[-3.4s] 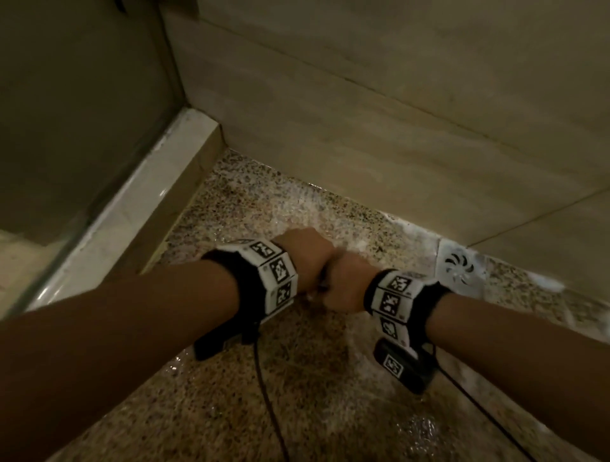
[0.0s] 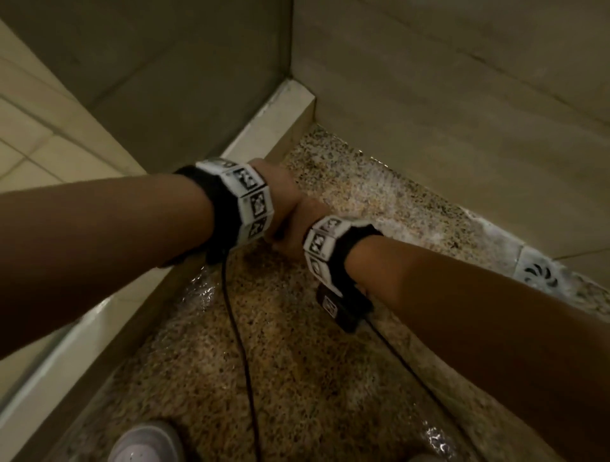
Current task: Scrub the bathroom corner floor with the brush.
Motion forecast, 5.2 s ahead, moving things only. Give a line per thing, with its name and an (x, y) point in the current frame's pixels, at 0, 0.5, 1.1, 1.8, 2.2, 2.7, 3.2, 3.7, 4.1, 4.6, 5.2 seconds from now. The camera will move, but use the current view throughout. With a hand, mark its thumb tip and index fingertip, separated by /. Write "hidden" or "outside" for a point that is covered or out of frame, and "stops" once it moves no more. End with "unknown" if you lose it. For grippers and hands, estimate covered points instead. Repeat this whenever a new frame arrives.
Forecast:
dark scrub brush with pale blue top: hidden hidden hidden hidden (335, 257) (346, 230) (371, 265) (388, 271) (395, 266) (390, 224) (394, 177)
left hand: (273, 231)/(274, 212) (273, 256)/(267, 246) (261, 231)/(258, 215) (296, 262)/(302, 245) (328, 260)/(327, 254) (347, 227)/(341, 219) (366, 270)/(364, 255) (390, 273)/(383, 259) (396, 259)/(390, 251) (400, 222)/(394, 214) (395, 183)/(385, 170)
right hand: (279, 248)/(280, 227) (268, 275)/(273, 260) (251, 238)/(256, 226) (301, 269)/(309, 267) (322, 271)/(333, 265) (332, 235)/(337, 224) (360, 274)/(378, 274) (379, 282)/(399, 273) (380, 274)/(389, 269) (379, 233)/(388, 211) (390, 188)/(408, 174)

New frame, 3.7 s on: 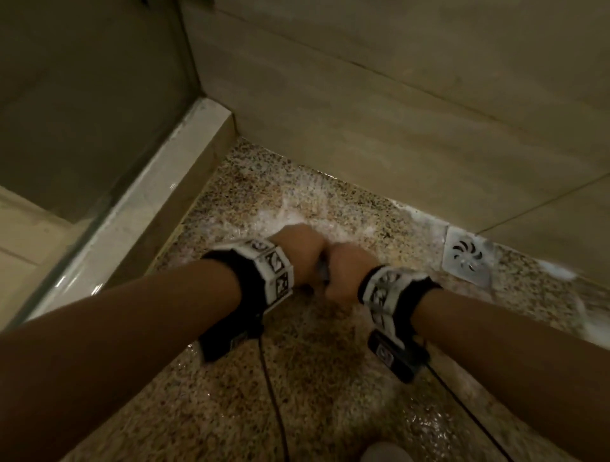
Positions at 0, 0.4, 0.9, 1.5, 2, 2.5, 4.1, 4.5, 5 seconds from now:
dark scrub brush with pale blue top: (323, 270) (330, 263) (321, 224) (322, 178) (280, 258) (274, 195) (234, 196) (258, 154) (259, 205)
left hand: (324, 272)/(317, 259) (328, 257)/(324, 250) (327, 221)/(322, 214) (322, 184)/(313, 173) (278, 268)/(270, 244) (269, 204)/(266, 197) (230, 198)/(231, 182) (256, 141)/(248, 140) (252, 216)/(246, 195)
right hand: (317, 282)/(333, 269) (317, 274)/(326, 267) (313, 235)/(321, 212) (320, 189)/(336, 174) (275, 274)/(292, 266) (265, 212)/(278, 198) (220, 209)/(232, 197) (242, 163)/(268, 149) (244, 225)/(257, 212)

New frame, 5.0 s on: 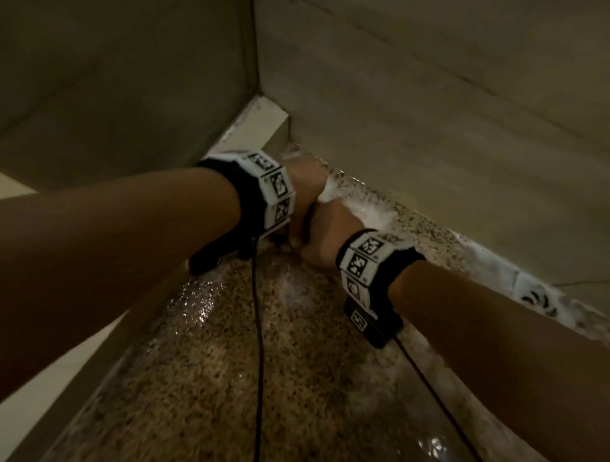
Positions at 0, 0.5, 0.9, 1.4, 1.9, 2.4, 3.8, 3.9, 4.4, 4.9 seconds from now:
dark scrub brush with pale blue top: (307, 225) (257, 276) (219, 265) (286, 253) (423, 295) (233, 237) (272, 202) (270, 189) (293, 153) (384, 213)
left hand: (299, 238)/(295, 213) (274, 258)/(261, 248) (238, 225)/(220, 230) (245, 236)/(223, 237) (314, 247)/(287, 245) (217, 222)/(199, 222) (274, 141)/(262, 140) (273, 131)/(257, 134) (271, 129)/(254, 133) (303, 156)/(288, 159)
right hand: (287, 245)/(301, 230) (245, 297)/(270, 279) (183, 268)/(204, 276) (262, 257)/(288, 269) (396, 285)/(425, 318) (216, 228)/(249, 233) (256, 196)/(284, 185) (255, 184)/(281, 163) (274, 144)/(305, 149) (376, 190)/(400, 196)

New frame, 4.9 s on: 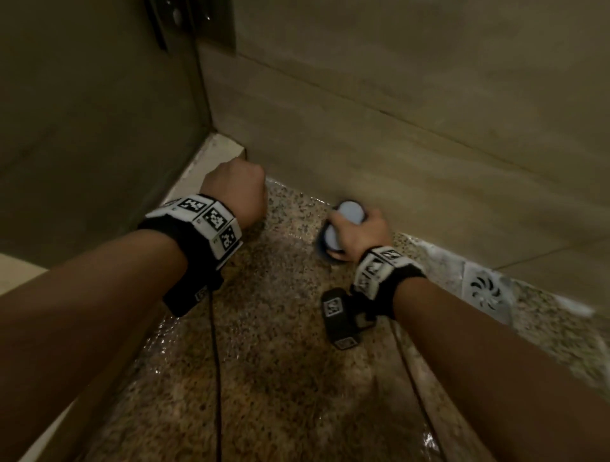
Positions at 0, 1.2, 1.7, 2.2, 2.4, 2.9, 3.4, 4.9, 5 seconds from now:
dark scrub brush with pale blue top: (342, 227) (312, 211) (418, 252) (256, 241) (232, 243) (411, 298) (341, 355) (443, 355) (445, 363)
left hand: (261, 185)/(248, 189) (241, 186)/(229, 193) (269, 191)/(260, 192) (245, 208)/(229, 202) (234, 201)/(216, 198) (356, 235)/(343, 232) (379, 264)/(369, 253) (441, 374)/(450, 332) (442, 382)/(453, 337)
right hand: (331, 207)/(355, 210) (296, 202)/(317, 207) (402, 243)/(420, 252) (230, 239)/(260, 235) (212, 247)/(243, 235) (401, 286)/(421, 293) (328, 353)/(343, 332) (428, 364)/(447, 320) (431, 380)/(448, 339)

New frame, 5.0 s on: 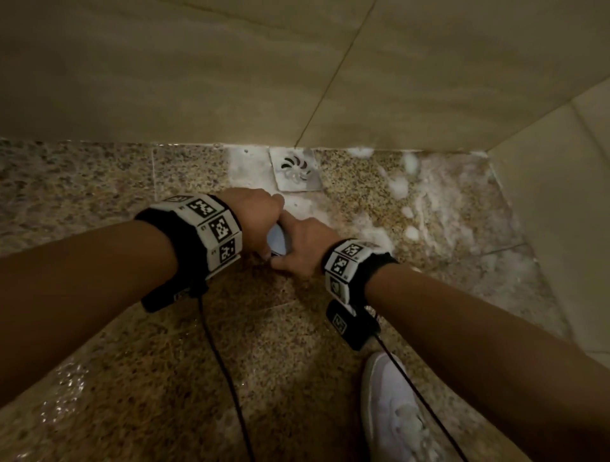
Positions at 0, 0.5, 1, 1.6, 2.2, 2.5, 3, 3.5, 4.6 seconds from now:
dark scrub brush with pale blue top: (276, 239) (345, 213) (377, 187) (504, 224) (554, 309) (528, 252) (435, 174) (529, 260) (421, 173)
left hand: (273, 254)/(270, 214) (303, 214)/(292, 200) (361, 172)/(364, 169) (494, 206)/(492, 202) (523, 252)/(523, 243) (507, 219)/(506, 213) (440, 163)/(441, 158) (495, 199)/(496, 199) (424, 157)/(430, 152)
right hand: (269, 258)/(274, 220) (338, 219)/(357, 202) (373, 184)/(383, 174) (500, 222)/(515, 224) (553, 293)/(568, 322) (526, 238)/(531, 257) (433, 174)/(444, 172) (526, 248)/(534, 263) (416, 172)/(426, 176)

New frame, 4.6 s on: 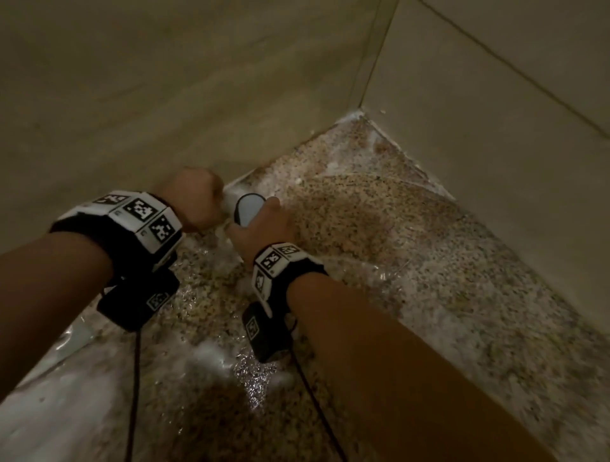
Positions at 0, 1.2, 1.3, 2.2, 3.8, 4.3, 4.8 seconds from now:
dark scrub brush with pale blue top: (249, 214) (478, 351) (436, 314) (424, 316) (427, 347) (425, 332) (383, 215)
left hand: (221, 207)/(207, 207) (396, 266)/(398, 268) (377, 250)/(375, 250) (362, 256)/(356, 259) (392, 256)/(385, 261) (389, 236)/(385, 239) (328, 187)/(319, 191)
right hand: (231, 225)/(267, 208) (473, 322)/(478, 353) (428, 289)/(438, 314) (423, 284)/(437, 310) (420, 312)/(444, 337) (418, 301)/(429, 345) (369, 203)/(378, 222)

